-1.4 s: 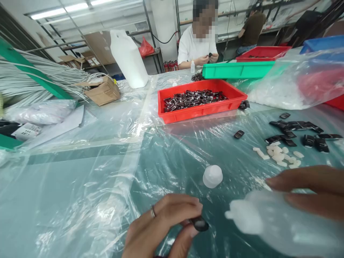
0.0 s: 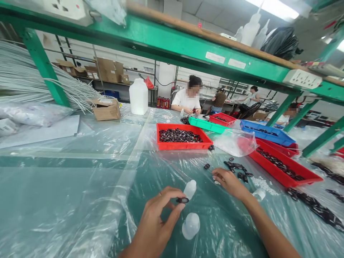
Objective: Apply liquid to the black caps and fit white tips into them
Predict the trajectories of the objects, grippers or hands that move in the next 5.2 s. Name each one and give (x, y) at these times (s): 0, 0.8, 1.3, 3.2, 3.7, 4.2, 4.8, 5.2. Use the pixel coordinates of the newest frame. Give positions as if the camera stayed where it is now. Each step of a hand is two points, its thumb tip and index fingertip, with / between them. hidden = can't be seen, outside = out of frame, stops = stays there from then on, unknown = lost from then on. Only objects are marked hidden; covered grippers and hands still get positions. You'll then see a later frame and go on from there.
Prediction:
black oval cap: (183, 200) (180, 200) (181, 200) hidden (144, 245) (267, 184) (315, 198) (292, 191)
small white tip: hidden (185, 196) (183, 196) hidden hidden (279, 185) (331, 197) (304, 190)
right hand: (209, 176)/(211, 175) (188, 192)/(185, 195) (189, 197)/(183, 197) (262, 188)/(263, 186) (253, 183)/(255, 182) (343, 204)/(343, 213) (332, 197)/outside (310, 197)/(319, 189)

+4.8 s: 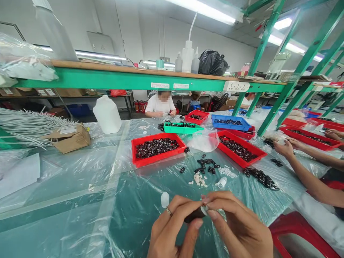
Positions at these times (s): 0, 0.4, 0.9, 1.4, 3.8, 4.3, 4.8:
black oval cap: (197, 213) (192, 209) (197, 215) (203, 221) hidden hidden (219, 223)
small white tip: (204, 210) (199, 205) (203, 214) (207, 220) hidden hidden hidden
left hand: (198, 219)/(206, 205) (193, 213)/(201, 200) (193, 219)/(204, 207) (199, 223)/(210, 212) unknown
right hand: (210, 206)/(205, 209) (204, 207)/(199, 207) (211, 219)/(202, 215) (214, 228)/(206, 224) unknown

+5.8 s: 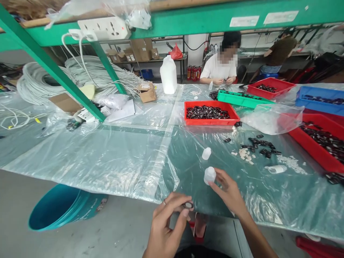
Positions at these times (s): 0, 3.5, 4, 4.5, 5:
translucent squeeze bottle: (210, 176) hidden hidden outside (284, 253)
black oval cap: (188, 205) (205, 237) (209, 240) (210, 241) (206, 235)
left hand: (186, 207)/(192, 198) (201, 234)/(214, 227) (197, 235)/(214, 232) (198, 234)/(216, 231) (200, 234)/(211, 226)

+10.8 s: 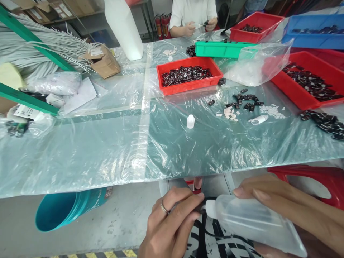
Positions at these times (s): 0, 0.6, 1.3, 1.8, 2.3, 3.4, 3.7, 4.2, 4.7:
translucent squeeze bottle: (255, 223) (253, 218) (256, 222) (256, 223) (262, 189) (257, 216) (255, 224) (252, 199) (244, 206)
black oval cap: (199, 208) (200, 209) (200, 212) (201, 212) (195, 213) (198, 218) stops
left hand: (191, 209)/(206, 194) (190, 209)/(205, 196) (190, 211)/(206, 196) (190, 210)/(207, 196) (184, 210)/(201, 191) (184, 215)/(204, 200) stops
right hand: (226, 236)/(239, 201) (258, 232)/(252, 185) (260, 242)/(255, 189) (261, 243)/(254, 193) (266, 191)/(260, 167) unknown

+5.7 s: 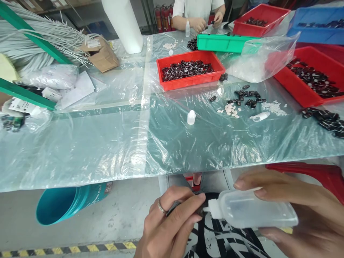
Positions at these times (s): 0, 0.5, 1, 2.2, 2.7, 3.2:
translucent squeeze bottle: (254, 209) (263, 222) (254, 182) (226, 150) (202, 138) (202, 138)
black oval cap: (200, 210) (202, 209) (198, 209) (196, 191) (188, 183) (181, 175)
left hand: (186, 211)/(204, 191) (188, 211)/(204, 191) (182, 207)/(201, 191) (190, 191)/(202, 184) unknown
right hand: (253, 224)/(255, 201) (253, 238)/(269, 196) (259, 191)/(262, 172) (225, 153)/(225, 142) (207, 136)/(208, 129) (216, 109)/(219, 108)

